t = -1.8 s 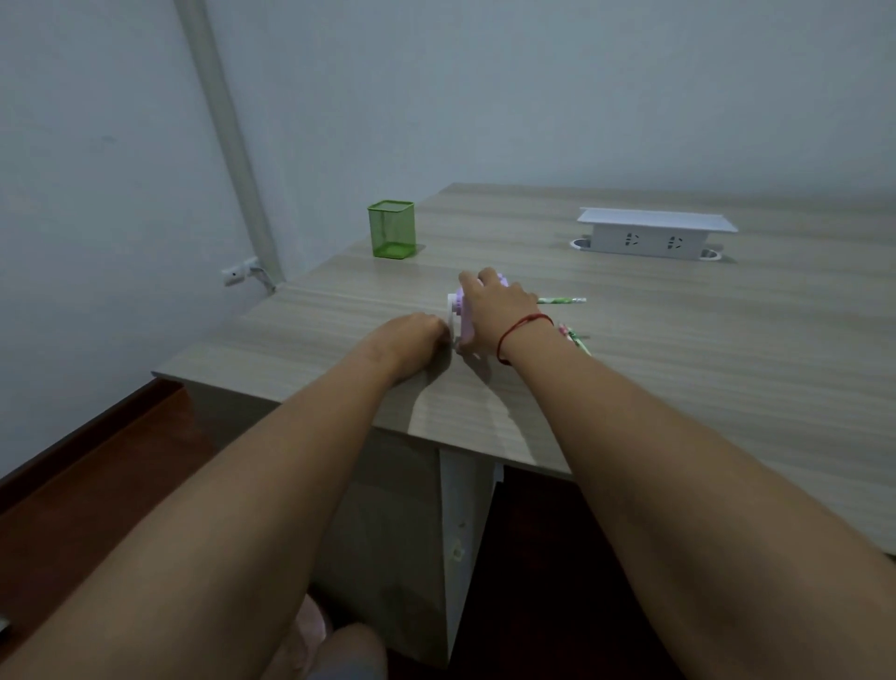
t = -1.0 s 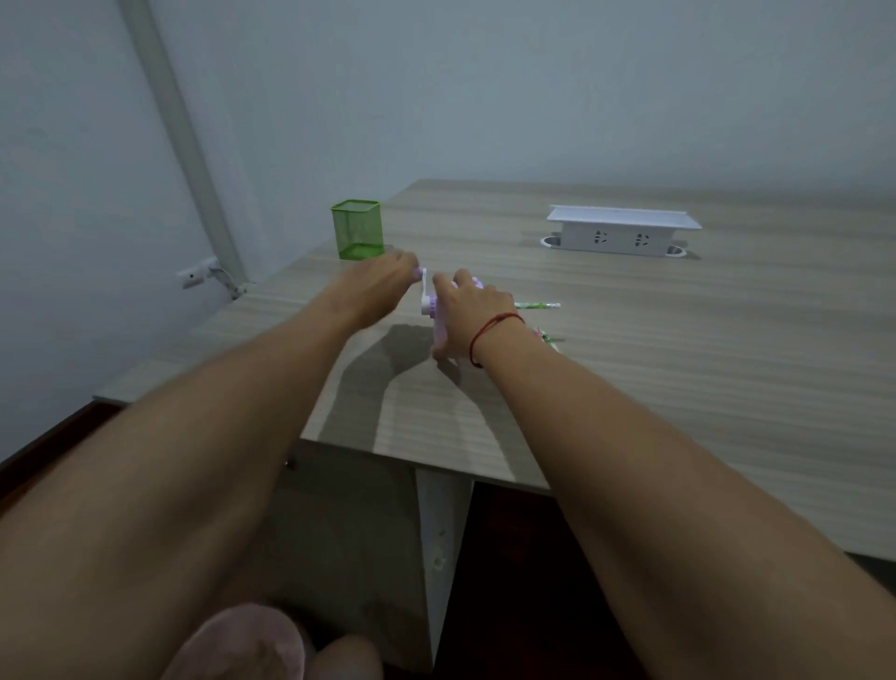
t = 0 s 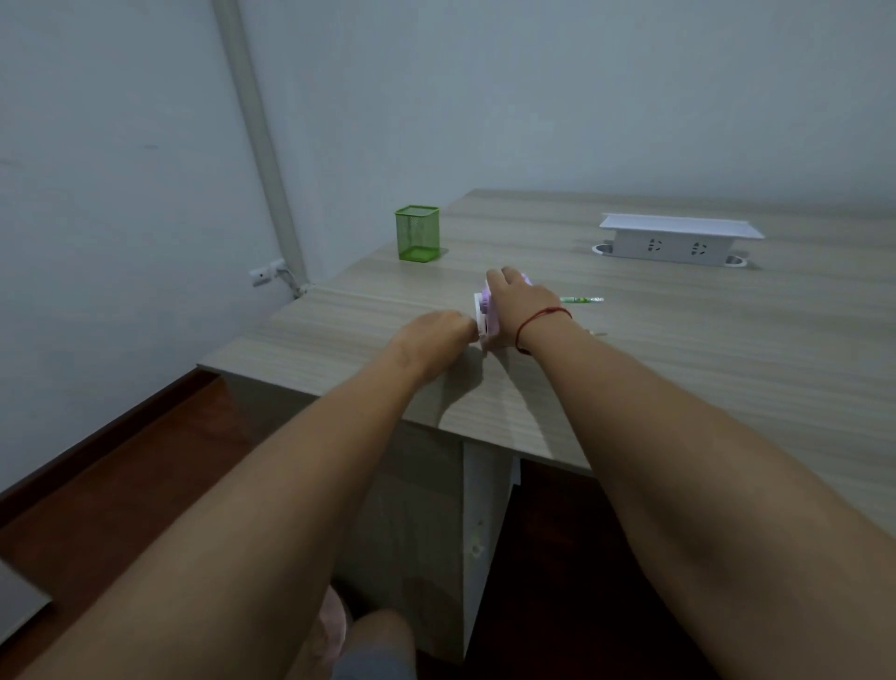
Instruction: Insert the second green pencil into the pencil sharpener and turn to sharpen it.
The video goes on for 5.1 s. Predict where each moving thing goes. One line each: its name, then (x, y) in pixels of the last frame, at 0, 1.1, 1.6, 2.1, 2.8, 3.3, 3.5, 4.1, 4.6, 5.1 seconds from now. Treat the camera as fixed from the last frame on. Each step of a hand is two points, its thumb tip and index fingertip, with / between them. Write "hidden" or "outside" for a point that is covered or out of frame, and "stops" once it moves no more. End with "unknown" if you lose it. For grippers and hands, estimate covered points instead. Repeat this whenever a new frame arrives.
left hand: (467, 339)/(470, 334) (456, 295)/(459, 296) (467, 290)/(468, 311) (476, 268)/(467, 292) (476, 328)/(476, 330) (461, 292)/(458, 295) (462, 286)/(462, 290) (473, 272)/(470, 277) (480, 297)/(472, 297) (453, 316)/(444, 317)
right hand: (481, 341)/(492, 288) (486, 333)/(497, 276) (486, 333)/(492, 276) (485, 326)/(494, 277) (479, 332)/(492, 281) (484, 330)/(494, 277) (487, 325)/(494, 275) (486, 324)/(495, 277) (490, 324)/(497, 279) (471, 341)/(475, 289)

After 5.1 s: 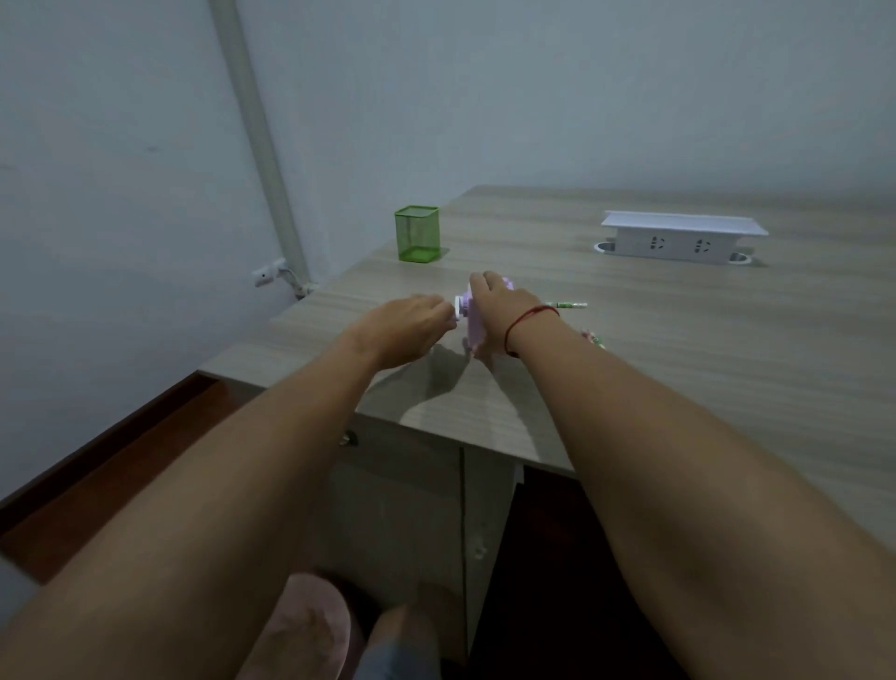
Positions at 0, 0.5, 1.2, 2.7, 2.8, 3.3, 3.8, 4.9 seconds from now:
purple pencil sharpener: (477, 315) (478, 315) (477, 312) (476, 314) (477, 313) (477, 309) (478, 310) (493, 305)
green patterned pencil: (564, 304) (564, 304) (564, 304) (564, 304) (564, 304) (564, 304) (564, 304) (509, 294)
left hand: (452, 320)/(443, 321) (449, 343)/(450, 338) (442, 302)/(439, 302) (446, 339)/(451, 337) (445, 335)/(447, 332) (444, 289)/(443, 291) (450, 324)/(445, 326) (488, 271)/(491, 294)
right hand: (471, 345)/(475, 292) (474, 345)/(473, 287) (469, 341)/(472, 292) (472, 340)/(474, 288) (473, 340)/(472, 288) (472, 340)/(476, 282) (472, 338)/(473, 282) (519, 286)/(516, 283)

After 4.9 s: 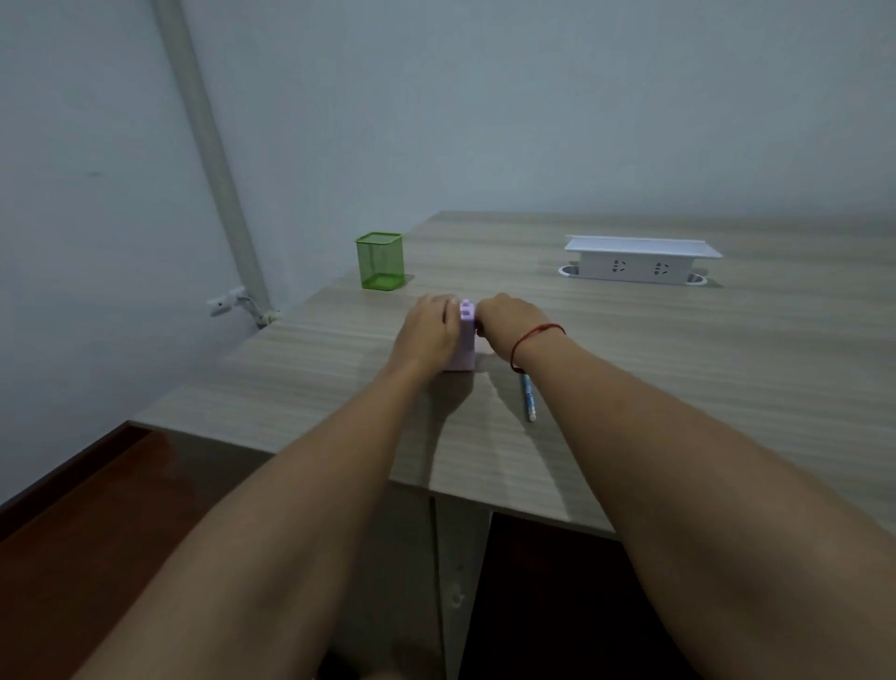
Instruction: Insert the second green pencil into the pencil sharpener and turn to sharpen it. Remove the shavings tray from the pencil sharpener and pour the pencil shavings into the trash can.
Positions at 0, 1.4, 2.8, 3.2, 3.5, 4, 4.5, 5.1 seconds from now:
pink shavings tray: (462, 360) (462, 360) (462, 360) (462, 360) (462, 360) (472, 364) (491, 355) (535, 316)
green patterned pencil: (477, 325) (493, 333) (599, 364) (607, 373) (614, 380) stops
left hand: (455, 301)/(458, 323) (453, 306)/(466, 311) (456, 306)/(464, 307) (459, 305)/(466, 308) (454, 305)/(464, 306) (453, 307)/(464, 309) (455, 305)/(465, 308) (465, 294)/(463, 286)
right hand: (487, 315)/(484, 312) (521, 309)/(512, 307) (616, 361)/(617, 352) (520, 351)/(535, 339) (468, 385)/(488, 348) (459, 372)/(477, 363) (487, 373)/(503, 358) (538, 327)/(556, 320)

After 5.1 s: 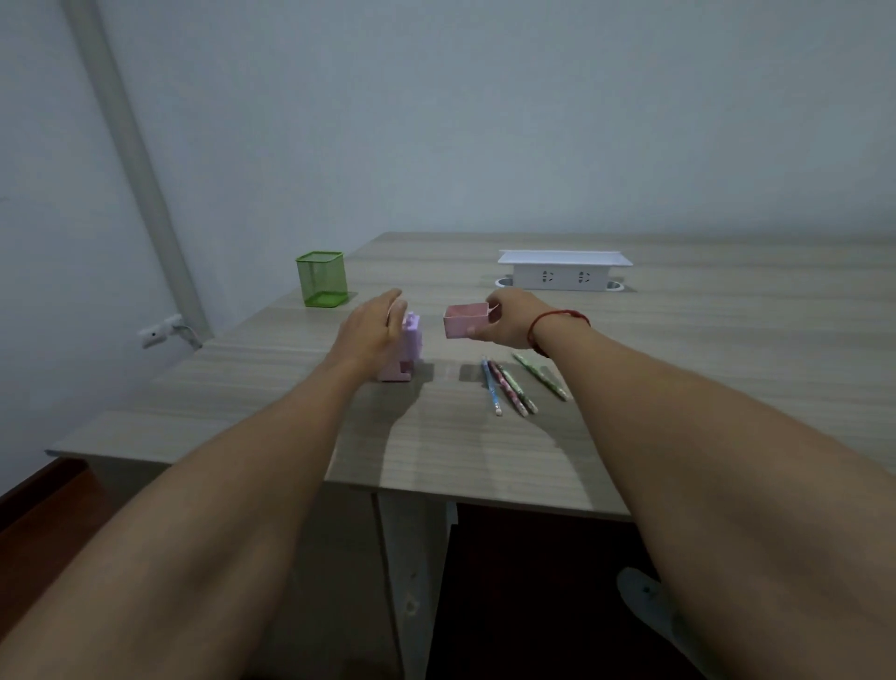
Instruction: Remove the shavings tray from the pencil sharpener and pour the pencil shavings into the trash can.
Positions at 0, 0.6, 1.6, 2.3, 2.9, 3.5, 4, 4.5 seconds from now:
pink shavings tray: (468, 321) (388, 263) (24, 614) outside outside outside outside outside
left hand: (400, 303)/(398, 296) (362, 263)/(375, 263) outside/(6, 619) outside outside outside outside outside
right hand: (467, 330)/(485, 323) (374, 282)/(406, 273) (4, 644)/(12, 645) outside outside outside outside outside

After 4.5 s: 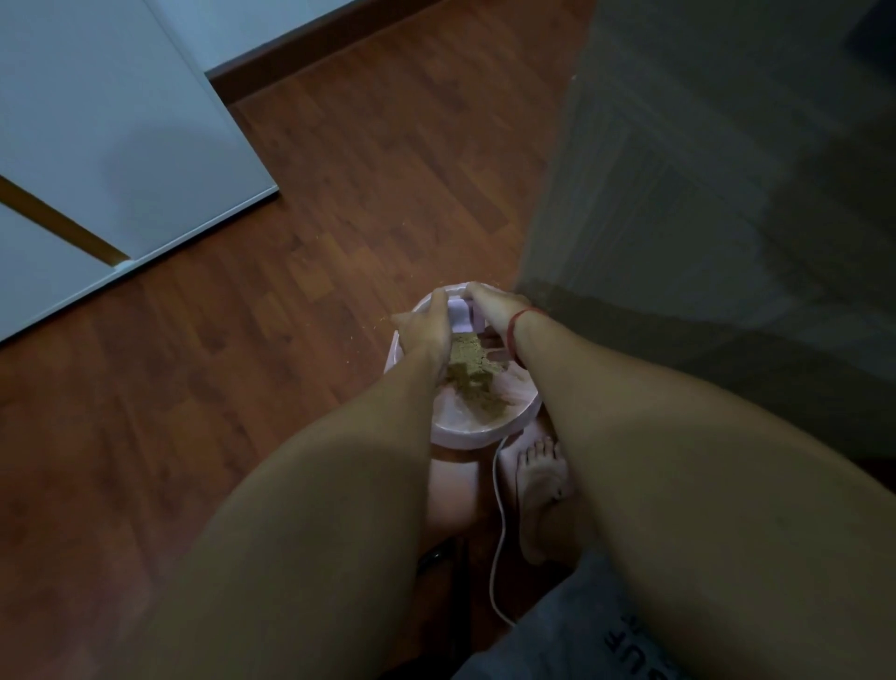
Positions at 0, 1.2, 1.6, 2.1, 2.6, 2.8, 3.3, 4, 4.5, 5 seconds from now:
pink shavings tray: (461, 314) (458, 311) (458, 311) (459, 312) (458, 316) (448, 318) (439, 199) hidden hidden hidden
left hand: (447, 289)/(435, 314) (440, 287)/(440, 311) (442, 289)/(444, 312) (438, 288)/(445, 309) (438, 292)/(440, 316) (428, 305)/(449, 315) (365, 168)/(420, 183) unknown
right hand: (464, 296)/(463, 315) (454, 288)/(453, 305) (460, 288)/(464, 302) (460, 291)/(457, 306) (458, 305)/(459, 316) (458, 326)/(457, 316) (439, 248)/(459, 186) unknown

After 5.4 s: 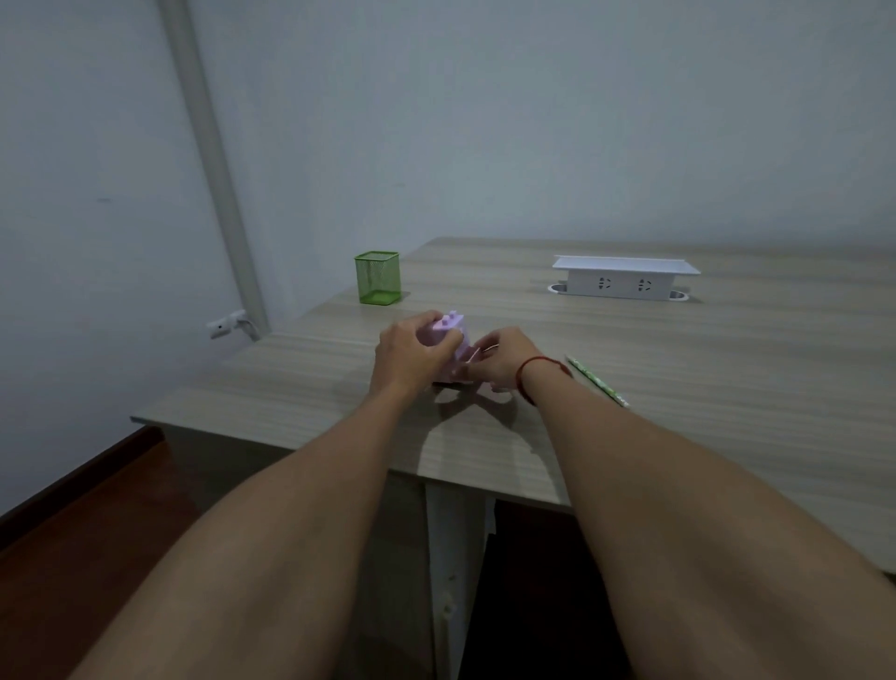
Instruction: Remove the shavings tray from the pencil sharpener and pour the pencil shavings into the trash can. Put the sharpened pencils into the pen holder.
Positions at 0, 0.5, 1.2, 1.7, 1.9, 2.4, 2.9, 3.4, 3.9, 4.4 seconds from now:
purple pencil sharpener: (447, 346) (346, 345) (336, 348) stops
pink shavings tray: (463, 365) (358, 372) (344, 370) stops
green patterned pencil: (598, 381) (598, 381) (598, 381) (598, 381) (598, 381) (598, 381) (598, 381) (598, 381) (598, 381) (666, 370)
pale green patterned pencil: (586, 390) (586, 390) (586, 390) (586, 390) (586, 390) (586, 390) (586, 390) (586, 390) (586, 390) (607, 392)
blue patterned pencil: (546, 395) (546, 395) (546, 395) (536, 383) (527, 365) (406, 233) (355, 221) (383, 273) stops
pink patterned pencil: (565, 397) (565, 397) (565, 397) (562, 384) (557, 378) (451, 227) (388, 216) (378, 272) stops
left hand: (457, 331)/(443, 317) (359, 334)/(332, 319) (455, 325)/(447, 333) (554, 380)/(521, 375) (521, 371)/(503, 358) (406, 233)/(400, 229) (353, 213)/(352, 217) (376, 227)/(359, 226) (530, 300)/(508, 306) (610, 373)/(593, 365)
right hand: (450, 372)/(465, 363) (334, 376)/(355, 363) (521, 357)/(533, 348) (563, 385)/(580, 376) (566, 375)/(577, 369) (440, 236)/(446, 241) (382, 213)/(387, 213) (405, 226)/(417, 221) (595, 290)/(609, 295) (689, 351)/(678, 348)

